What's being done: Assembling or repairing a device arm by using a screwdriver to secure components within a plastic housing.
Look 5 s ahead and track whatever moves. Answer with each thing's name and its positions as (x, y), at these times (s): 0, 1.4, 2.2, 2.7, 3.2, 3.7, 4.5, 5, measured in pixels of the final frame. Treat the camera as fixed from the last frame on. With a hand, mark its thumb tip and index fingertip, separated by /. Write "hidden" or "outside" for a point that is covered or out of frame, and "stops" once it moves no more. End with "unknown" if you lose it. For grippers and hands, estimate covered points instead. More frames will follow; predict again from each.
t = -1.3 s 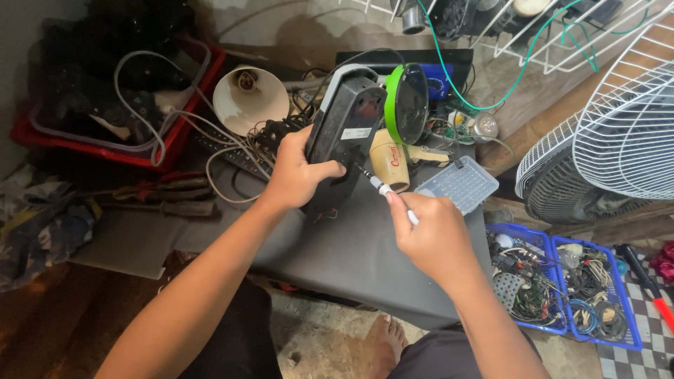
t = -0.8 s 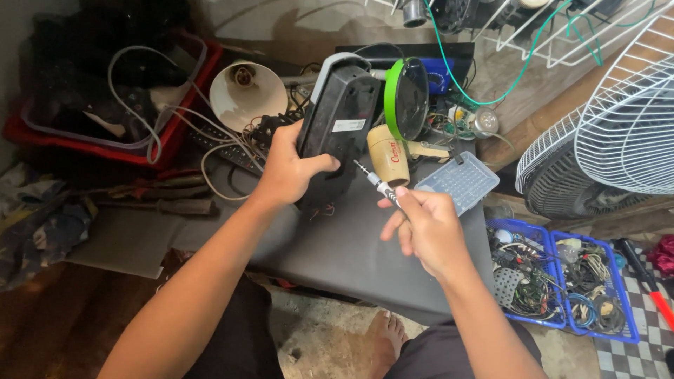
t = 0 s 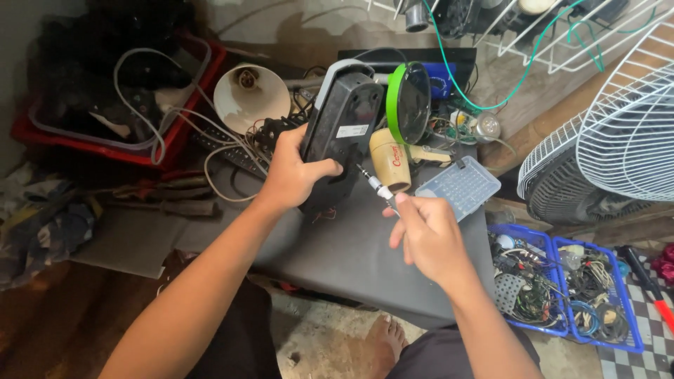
right hand: (400, 198)/(387, 212) (389, 204)/(397, 197) (393, 197)/(397, 201) (406, 196)/(399, 228) (394, 195)/(398, 201) (402, 194)/(398, 225) (397, 193)/(395, 221) (394, 196)/(391, 219)

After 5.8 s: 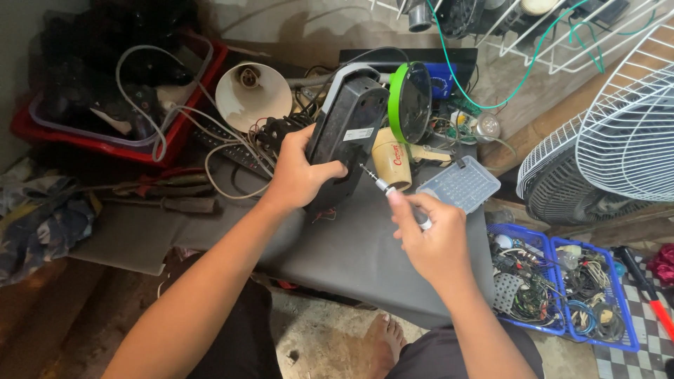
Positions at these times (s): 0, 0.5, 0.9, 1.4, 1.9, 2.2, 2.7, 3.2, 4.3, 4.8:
black plastic lamp base housing: (348, 134) (348, 132) (348, 132) (348, 134) (348, 132) (348, 133) (349, 132) (363, 145) (368, 155) (368, 155)
white and grey screwdriver: (394, 195) (396, 197) (393, 196) (396, 197) (394, 197) (395, 199) (412, 197) (435, 207) (447, 217) (457, 220)
left hand: (343, 166)/(333, 159) (343, 164)/(332, 158) (342, 164)/(333, 157) (341, 165)/(332, 159) (341, 165)/(334, 158) (342, 165)/(334, 159) (344, 165)/(336, 158) (360, 177)/(352, 158) (419, 212)/(427, 184) (409, 224)/(410, 221)
right hand: (393, 196)/(392, 216) (394, 204)/(404, 199) (393, 201)/(395, 218) (399, 194)/(396, 206) (399, 197)/(393, 218) (391, 208)/(399, 203) (408, 209)/(408, 205) (430, 215)/(431, 213) (448, 223)/(446, 221) (463, 227)/(462, 226)

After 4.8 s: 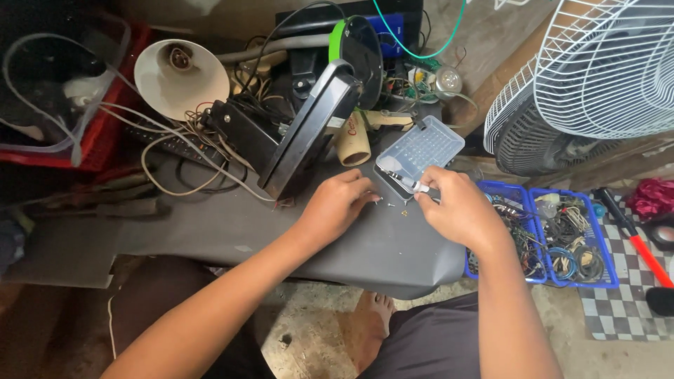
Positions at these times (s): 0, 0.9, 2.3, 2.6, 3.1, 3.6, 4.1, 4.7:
black plastic lamp base housing: (310, 132) (310, 132) (311, 131) (329, 121) (331, 111) (335, 115) (329, 115) (335, 121)
white and grey screwdriver: (418, 186) (401, 176) (364, 136) (373, 133) (384, 121) (398, 142) (357, 155) (351, 163)
left hand: (371, 197)/(372, 194) (360, 175)/(359, 174) (222, 94)/(246, 86) (287, 168)/(231, 99) (312, 160)/(273, 101) (314, 168)/(285, 113) (317, 163)/(283, 89) (317, 175)/(294, 116)
right hand: (425, 193)/(424, 192) (404, 184)/(405, 186) (351, 111)/(350, 129) (363, 103)/(361, 129) (369, 101)/(367, 122) (392, 163)/(396, 133) (358, 169)/(359, 150) (352, 170)/(349, 156)

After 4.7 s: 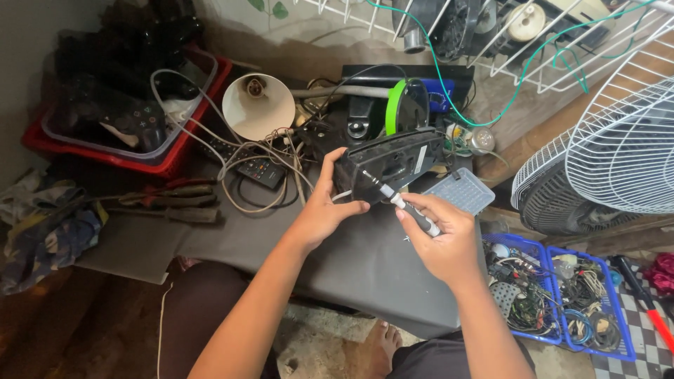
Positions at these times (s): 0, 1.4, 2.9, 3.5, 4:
white and grey screwdriver: (401, 202) (397, 199) (392, 196) (395, 196) (388, 197)
left hand: (366, 208)/(352, 155) (350, 167)/(352, 165) stops
right hand: (401, 208)/(401, 197) (404, 201)/(397, 203) (401, 194)/(404, 222) (416, 201)/(407, 221) (399, 211)/(407, 218)

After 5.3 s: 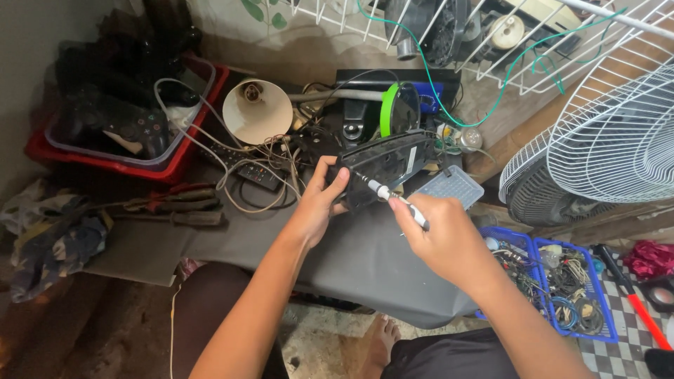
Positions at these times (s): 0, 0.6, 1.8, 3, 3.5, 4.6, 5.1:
right hand: (400, 199)/(421, 236) (409, 193)/(414, 231) (419, 192)/(410, 188) (404, 198)/(403, 223) (398, 212)/(398, 196) (407, 204)/(416, 200) (416, 212)/(415, 200)

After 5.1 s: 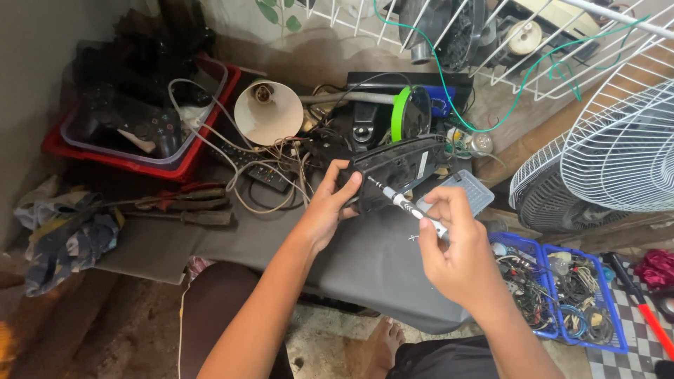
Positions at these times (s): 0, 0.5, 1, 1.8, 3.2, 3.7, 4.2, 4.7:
right hand: (427, 218)/(427, 206) (446, 203)/(430, 227) (429, 213)/(423, 211) (419, 204)/(435, 186) (422, 207)/(439, 190) (428, 197)/(421, 211) (413, 207)/(433, 193) (418, 205)/(431, 194)

